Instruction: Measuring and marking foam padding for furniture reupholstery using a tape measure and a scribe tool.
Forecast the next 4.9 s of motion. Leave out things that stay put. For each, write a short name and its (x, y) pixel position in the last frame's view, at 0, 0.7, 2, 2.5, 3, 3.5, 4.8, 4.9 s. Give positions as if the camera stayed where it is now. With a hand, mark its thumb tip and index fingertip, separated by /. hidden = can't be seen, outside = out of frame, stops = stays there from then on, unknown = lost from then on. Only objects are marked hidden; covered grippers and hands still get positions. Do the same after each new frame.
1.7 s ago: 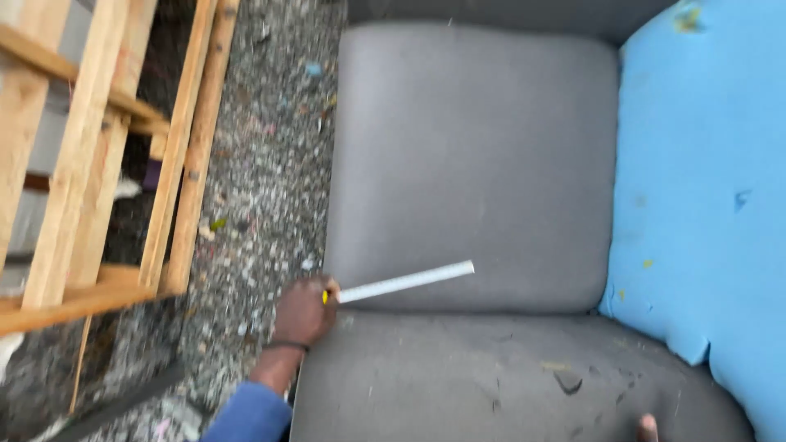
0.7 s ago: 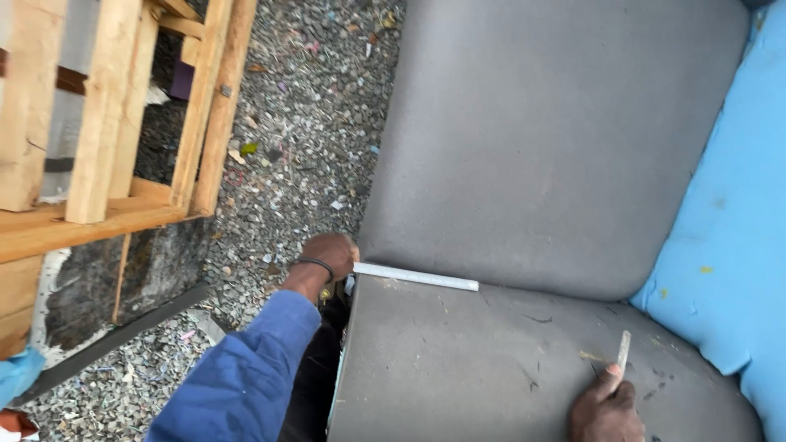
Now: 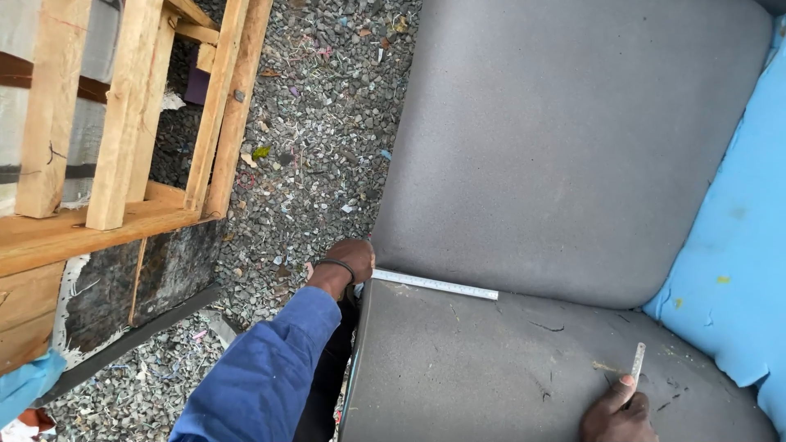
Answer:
yellow tape measure: (424, 282) (423, 284) (417, 277) (420, 276) (417, 275) (530, 283) (529, 274) (529, 273)
thin metal scribe blade: (636, 366) (637, 370) (573, 357) (573, 320) (564, 323) (641, 365) (624, 306) (624, 306)
left hand: (359, 271)/(361, 276) (362, 272)/(361, 270) (366, 268)/(361, 271) (366, 267)/(361, 271) (366, 267)/(364, 275) (460, 270)/(469, 272) (487, 271)/(491, 267) (486, 270)/(489, 267)
right hand: (630, 374)/(621, 405) (632, 378)/(620, 407) (527, 317)/(516, 310) (519, 286)/(517, 286) (513, 290)/(509, 290) (641, 367)/(634, 367) (591, 280)/(576, 276) (592, 280)/(577, 275)

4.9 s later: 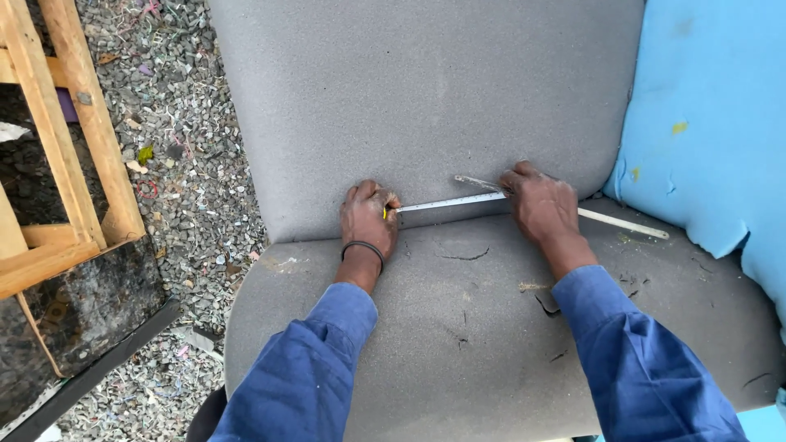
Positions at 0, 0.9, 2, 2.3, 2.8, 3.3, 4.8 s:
yellow tape measure: (442, 203) (459, 202) (459, 199) (460, 198) (460, 200) (460, 200) outside
thin metal scribe blade: (560, 206) (646, 269) (626, 261) (634, 261) (631, 255) (624, 253) hidden
left hand: (392, 214)/(392, 210) (392, 217)/(392, 212) (392, 216)/(394, 211) (392, 216)/(394, 211) (393, 216)/(395, 211) (393, 217)/(395, 212) outside
right hand: (515, 188)/(501, 186) (589, 231)/(590, 224) (579, 216)/(580, 212) (584, 216)/(585, 212) (583, 210)/(583, 211) (582, 208)/(582, 206) unknown

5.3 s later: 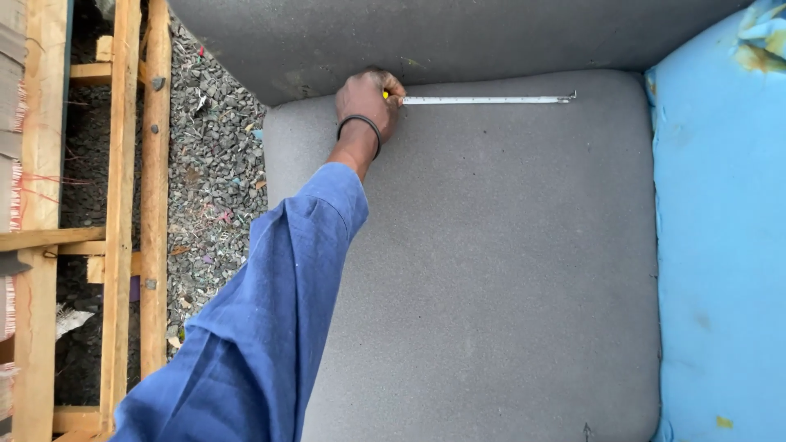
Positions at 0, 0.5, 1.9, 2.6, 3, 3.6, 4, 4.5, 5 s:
yellow tape measure: (476, 99) (479, 98) (468, 96) (467, 192) (460, 188) (461, 176) (549, 115) (548, 107) (546, 109)
thin metal scribe blade: hidden (649, 381) (614, 277) (578, 344) (556, 378) stops
left hand: (387, 98)/(401, 103) (393, 101)/(405, 97) (398, 96)/(399, 97) (394, 191)/(396, 190) (391, 192)/(392, 186) (397, 183)/(396, 181) (466, 122)/(475, 124) (472, 111)/(477, 111) (473, 113)/(474, 111)

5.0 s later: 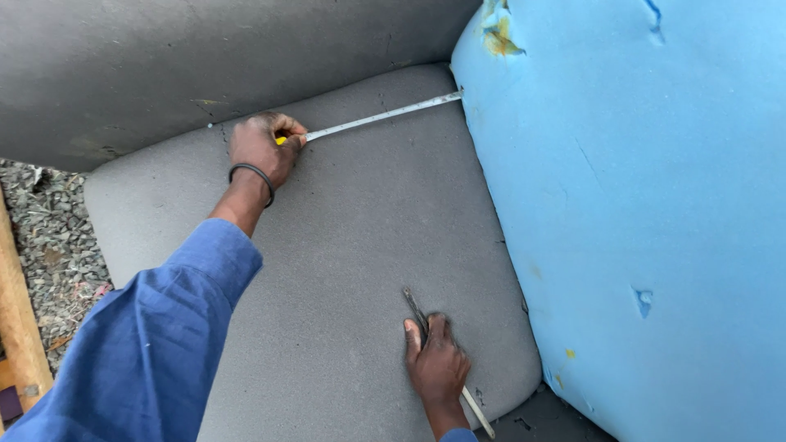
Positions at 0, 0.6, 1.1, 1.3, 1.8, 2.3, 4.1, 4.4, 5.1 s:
yellow tape measure: (370, 119) (424, 273) (426, 269) (427, 268) (427, 267) (427, 257) (393, 184) stops
thin metal scribe blade: (447, 361) (446, 361) (450, 366) (520, 379) (518, 354) (531, 373) hidden hidden (490, 263)
left hand: (302, 138)/(303, 136) (360, 301)/(359, 297) (365, 294)/(364, 290) (365, 293)/(365, 289) (368, 291)/(365, 288) (362, 290)/(361, 283) (330, 206)/(331, 203) stops
right hand: (409, 326)/(430, 326) (404, 326)/(428, 326) (413, 326)/(430, 328) (478, 320)/(481, 317) (462, 296)/(465, 289) (471, 310)/(475, 312) unknown

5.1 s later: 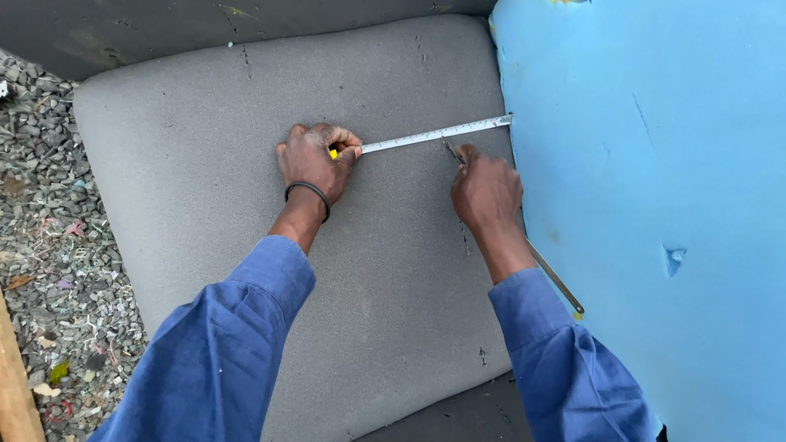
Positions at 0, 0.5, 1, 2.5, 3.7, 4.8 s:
yellow tape measure: (421, 138) (421, 138) (454, 335) (465, 317) (467, 312) (465, 305)
thin metal scribe blade: (511, 225) (556, 332) outside outside (550, 410) (549, 407)
left hand: (357, 153)/(357, 149) (357, 152)/(357, 148) (389, 354)/(390, 349) (406, 339)/(408, 338) (407, 337)/(407, 332) (403, 326)/(403, 321)
right hand: (465, 168)/(461, 153) (521, 317)/(523, 307) (602, 441)/(600, 421) (606, 440)/(605, 421) (500, 348)/(503, 340) (499, 344)/(500, 339)

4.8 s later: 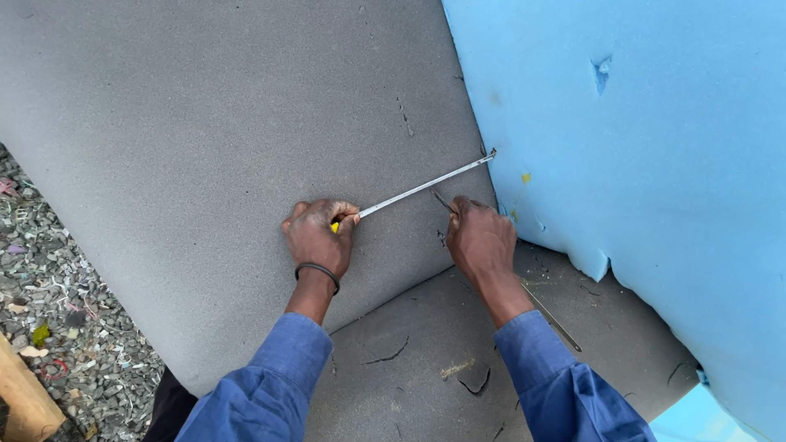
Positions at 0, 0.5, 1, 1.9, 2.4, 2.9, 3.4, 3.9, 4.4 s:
yellow tape measure: (415, 189) (408, 163) (364, 172) (302, 144) stops
thin metal scribe blade: (506, 271) (501, 260) (531, 324) (542, 335) (541, 334) (536, 333) stops
left hand: (357, 219)/(354, 214) (349, 211)/(347, 205) (292, 206)/(292, 206) (231, 170)/(235, 167) (233, 171)/(235, 166) stops
right hand: (454, 223)/(456, 219) (451, 213)/(457, 219) (479, 305)/(484, 292) (477, 303)/(478, 290) stops

